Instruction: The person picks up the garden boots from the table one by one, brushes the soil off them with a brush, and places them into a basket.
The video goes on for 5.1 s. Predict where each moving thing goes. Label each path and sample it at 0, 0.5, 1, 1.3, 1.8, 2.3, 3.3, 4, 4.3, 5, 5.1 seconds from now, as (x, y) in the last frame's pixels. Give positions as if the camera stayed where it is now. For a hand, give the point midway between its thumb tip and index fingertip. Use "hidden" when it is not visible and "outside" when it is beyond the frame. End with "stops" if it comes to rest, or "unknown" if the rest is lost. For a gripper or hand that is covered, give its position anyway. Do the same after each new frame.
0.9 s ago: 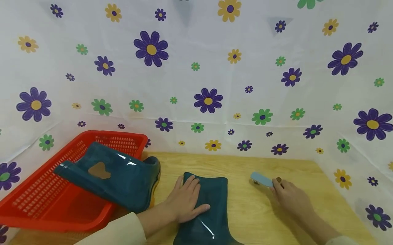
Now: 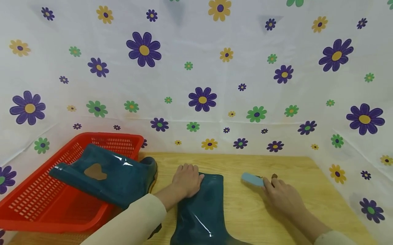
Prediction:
teal rubber boot with yellow sole: (203, 216) (202, 213) (204, 203) (202, 185) (191, 161) (193, 165) (194, 194) (196, 193) (196, 193) (195, 205) (195, 206)
large brown soil patch: hidden hidden hidden hidden hidden hidden (192, 200) (194, 200) (194, 200) (190, 219) (190, 220)
left hand: (192, 172) (192, 163) (195, 149) (187, 131) (175, 127) (180, 142) (182, 157) (189, 168) (189, 167) (193, 180) (193, 181)

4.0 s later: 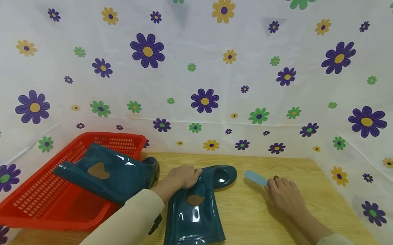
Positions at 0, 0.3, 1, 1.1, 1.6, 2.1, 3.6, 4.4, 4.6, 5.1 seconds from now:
teal rubber boot with yellow sole: (198, 194) (198, 193) (196, 205) (196, 206) (196, 210) stops
light blue brush: (260, 180) (260, 179) (259, 177) (259, 178) (259, 178) (259, 177) (240, 183) (235, 181) (244, 176) (239, 182)
large brown soil patch: (195, 200) (195, 200) (191, 219) (191, 221) (189, 227) stops
left hand: (191, 169) (191, 167) (194, 180) (195, 182) (197, 180) (196, 183) (193, 179) stops
right hand: (259, 180) (259, 180) (258, 179) (258, 180) (258, 179) (258, 179) (240, 179) (236, 178) (241, 176) (238, 179)

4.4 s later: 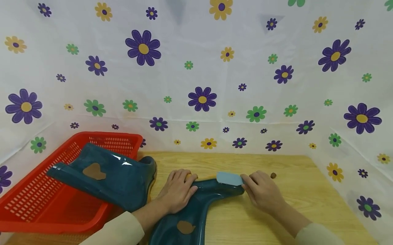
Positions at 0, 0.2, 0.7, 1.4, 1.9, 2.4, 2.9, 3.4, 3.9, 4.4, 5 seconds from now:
teal rubber boot with yellow sole: (192, 209) (192, 209) (192, 209) (192, 208) (192, 209) (192, 210) (192, 208) (192, 209) (193, 210) (194, 217) (192, 214)
light blue brush: (233, 180) (242, 174) (237, 181) (244, 179) (228, 184) (219, 187) (229, 185) (257, 171) (262, 171) (239, 176) (241, 172)
small thin brown soil piece: (221, 181) (221, 181) (222, 181) (223, 182) hidden hidden hidden (245, 170) stops
large brown soil patch: (185, 227) (185, 227) (185, 227) (185, 227) (185, 227) (185, 227) (185, 227) (185, 227) (186, 230) (183, 237) (185, 234)
left hand: (191, 178) (191, 178) (191, 178) (191, 179) (191, 178) (192, 178) (191, 178) (192, 179) (195, 181) (196, 187) (193, 182)
right hand: (234, 176) (239, 175) (236, 178) (242, 178) (227, 180) (220, 183) (230, 181) (255, 172) (258, 172) (239, 174) (241, 170)

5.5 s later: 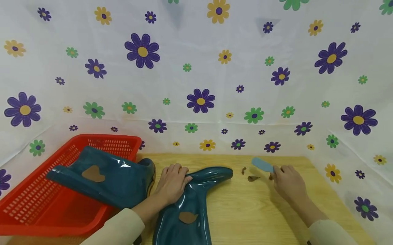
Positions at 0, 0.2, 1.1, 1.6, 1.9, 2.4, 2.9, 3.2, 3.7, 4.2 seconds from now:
light blue brush: (266, 167) (257, 169) (209, 208) (213, 214) (206, 216) (204, 208) (205, 214) (197, 214) (204, 208) (198, 216)
left hand: (185, 171) (185, 170) (185, 206) (183, 210) (184, 208) (184, 209) stops
right hand: (260, 168) (253, 168) (212, 201) (212, 208) (206, 207) (203, 203) (206, 205) (196, 206) (204, 202) (197, 207)

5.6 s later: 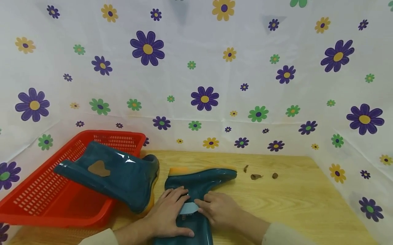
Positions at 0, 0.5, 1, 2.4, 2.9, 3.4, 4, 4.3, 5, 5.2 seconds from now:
light blue brush: (193, 208) (208, 198) (197, 207) (198, 210) (197, 209) (199, 212) (206, 199) (231, 186) (282, 188) (285, 188)
large brown soil patch: hidden (192, 210) (184, 219) hidden hidden hidden hidden (217, 190) (267, 186) (270, 189)
right hand: (191, 200) (206, 193) (197, 199) (198, 201) (197, 200) (199, 202) (207, 193) (230, 184) (278, 186) (280, 184)

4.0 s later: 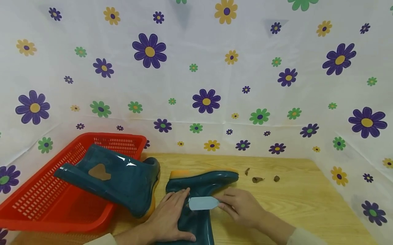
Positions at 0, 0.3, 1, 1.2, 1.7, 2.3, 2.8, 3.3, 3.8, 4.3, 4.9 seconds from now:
teal rubber boot with yellow sole: (193, 201) (193, 202) (194, 201) (194, 201) (194, 201) (194, 201) (194, 201) (193, 199) (194, 195) (197, 190) (196, 174)
light blue brush: (208, 203) (233, 189) (284, 191) (287, 191) (294, 183) stops
large brown soil patch: hidden (219, 193) (269, 189) (272, 192) (278, 188) stops
left hand: (188, 205) (189, 206) (189, 210) (189, 209) (189, 211) (189, 216) (178, 241) outside (172, 214) (171, 201) (183, 156)
right hand: (209, 197) (232, 187) (281, 189) (283, 187) (290, 185) stops

